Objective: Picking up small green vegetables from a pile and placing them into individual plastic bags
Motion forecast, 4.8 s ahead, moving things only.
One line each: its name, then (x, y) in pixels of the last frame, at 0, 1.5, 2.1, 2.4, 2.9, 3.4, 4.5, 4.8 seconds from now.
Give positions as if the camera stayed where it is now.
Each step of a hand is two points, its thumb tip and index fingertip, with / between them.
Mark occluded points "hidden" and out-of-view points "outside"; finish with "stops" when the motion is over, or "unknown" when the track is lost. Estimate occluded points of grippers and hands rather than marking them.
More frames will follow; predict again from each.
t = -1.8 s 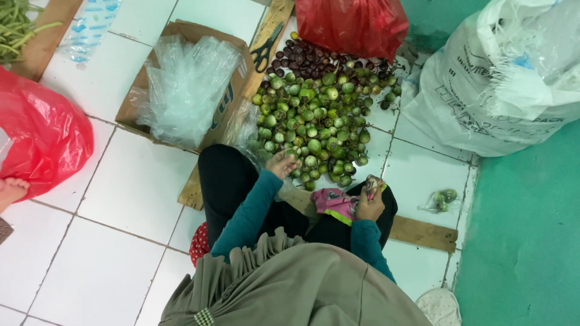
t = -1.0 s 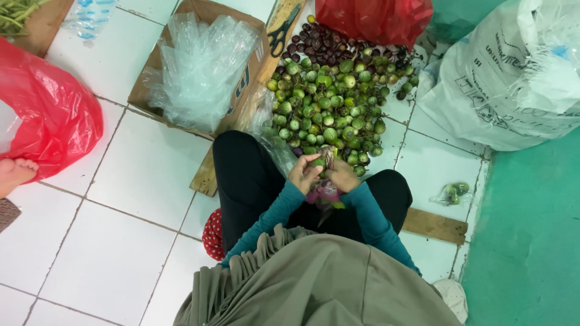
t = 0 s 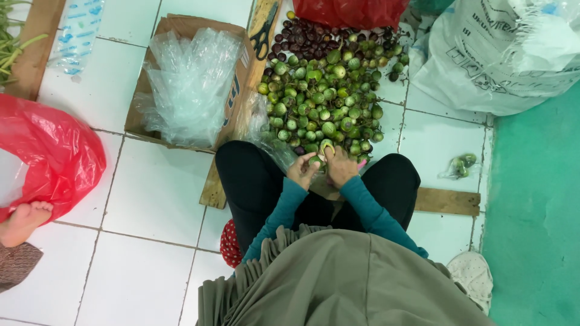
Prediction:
pink and yellow hand tool: (333, 163) (322, 172) (325, 171) (329, 171) (328, 172) (336, 174) (332, 175) (326, 167)
small round green eggplant: (316, 160) (312, 160) (315, 158) (319, 159) (320, 159) (310, 150) (319, 161) (316, 161)
left hand: (316, 162)/(313, 153) (310, 153)/(310, 147) (317, 159)/(312, 150) (321, 161)/(317, 149) (321, 161)/(325, 152) (312, 157)/(301, 139) (323, 168)/(310, 141) (321, 169)/(307, 141)
right hand: (329, 158)/(329, 152) (322, 171)/(317, 161) (329, 169)/(323, 159) (335, 164)/(332, 152) (331, 163)/(333, 151) (337, 163)/(341, 148) (336, 161)/(331, 149) (328, 169)/(324, 155)

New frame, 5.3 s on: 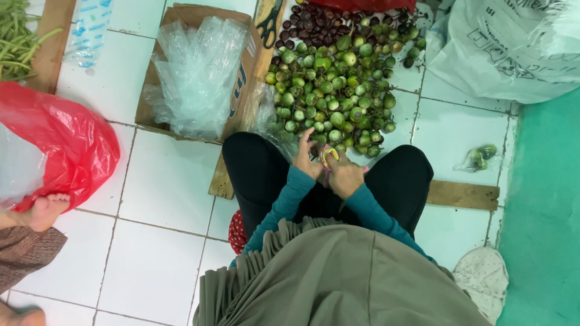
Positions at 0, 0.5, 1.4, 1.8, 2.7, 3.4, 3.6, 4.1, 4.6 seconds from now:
left hand: (328, 154)/(310, 128) (322, 154)/(313, 134) (315, 142)/(324, 138) (322, 141)/(326, 139) (311, 140)/(314, 137) (321, 149)/(319, 133) (322, 153)/(319, 136) (319, 156)/(320, 143) (317, 158)/(320, 145)
right hand: (330, 165)/(326, 156) (342, 156)/(342, 142) (341, 163)/(341, 161) (331, 161)/(334, 162) (340, 163)/(340, 163) (342, 161)/(346, 162) (328, 166)/(331, 166) (328, 167)/(330, 163) (341, 163)/(344, 155)

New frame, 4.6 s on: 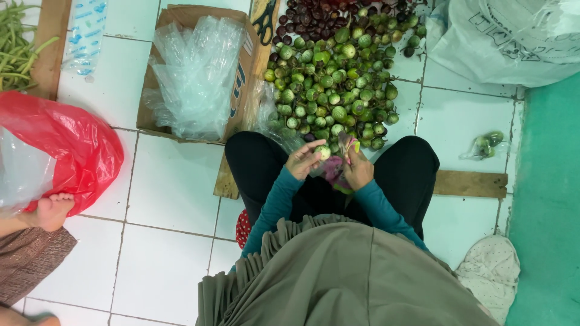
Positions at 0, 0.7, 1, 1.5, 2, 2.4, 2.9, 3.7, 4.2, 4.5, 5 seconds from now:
pink and yellow hand tool: (339, 168) (340, 166) (339, 168) (364, 184) (342, 170) (326, 140) (331, 140) (357, 158) (353, 171) stops
small clear plastic bag: (285, 139) (285, 139) (285, 139) (285, 139) (285, 139) (296, 135) (297, 123) (321, 121) (361, 122) (361, 119) (365, 125)
left hand: (320, 155)/(322, 141) (325, 158)/(327, 140) (318, 156)/(325, 134) (322, 176)/(306, 155) (312, 169)/(305, 151) (300, 133)/(301, 117) (282, 119)/(287, 105) (312, 119)/(323, 105) (328, 137)/(318, 105) (332, 164)/(318, 135) (324, 157)/(318, 127)
right hand: (345, 158)/(347, 150) (340, 164)/(340, 154) (342, 167)/(341, 155) (369, 168)/(380, 178) (331, 177)/(330, 166) (319, 142)/(322, 134) (320, 123)/(328, 112) (310, 134)/(331, 112) (350, 109)/(342, 112) (351, 118)/(346, 113) (358, 122)/(353, 117)

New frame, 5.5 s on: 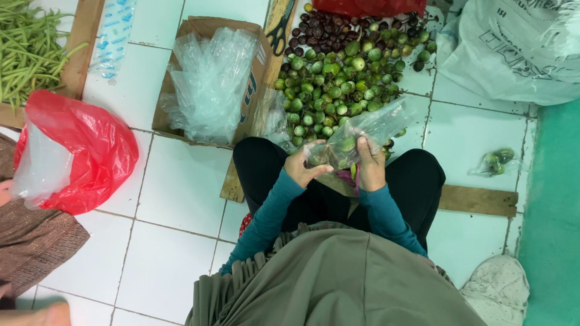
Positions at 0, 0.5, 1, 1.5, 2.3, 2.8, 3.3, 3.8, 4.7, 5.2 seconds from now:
small clear plastic bag: (358, 135) (359, 135) (350, 140) (345, 141) (345, 150) (351, 137) (338, 155) (338, 158) (337, 166) (336, 166)
left hand: (331, 166)/(323, 142) (333, 161)/(325, 159) (318, 160)/(314, 155) (315, 153)/(305, 134) (331, 170)/(310, 137) (315, 157)/(307, 139) (349, 180)/(352, 154) (348, 175)/(352, 180) (340, 172)/(330, 171) (340, 174)/(329, 181)
right hand: (361, 134)/(357, 126) (364, 136)/(359, 123) (356, 138)/(351, 131) (346, 142)/(341, 138) (347, 150)/(347, 149) (345, 142)/(350, 139) (328, 158)/(334, 155) (341, 151)/(344, 136) (344, 160)/(350, 154) (340, 157)/(343, 153)

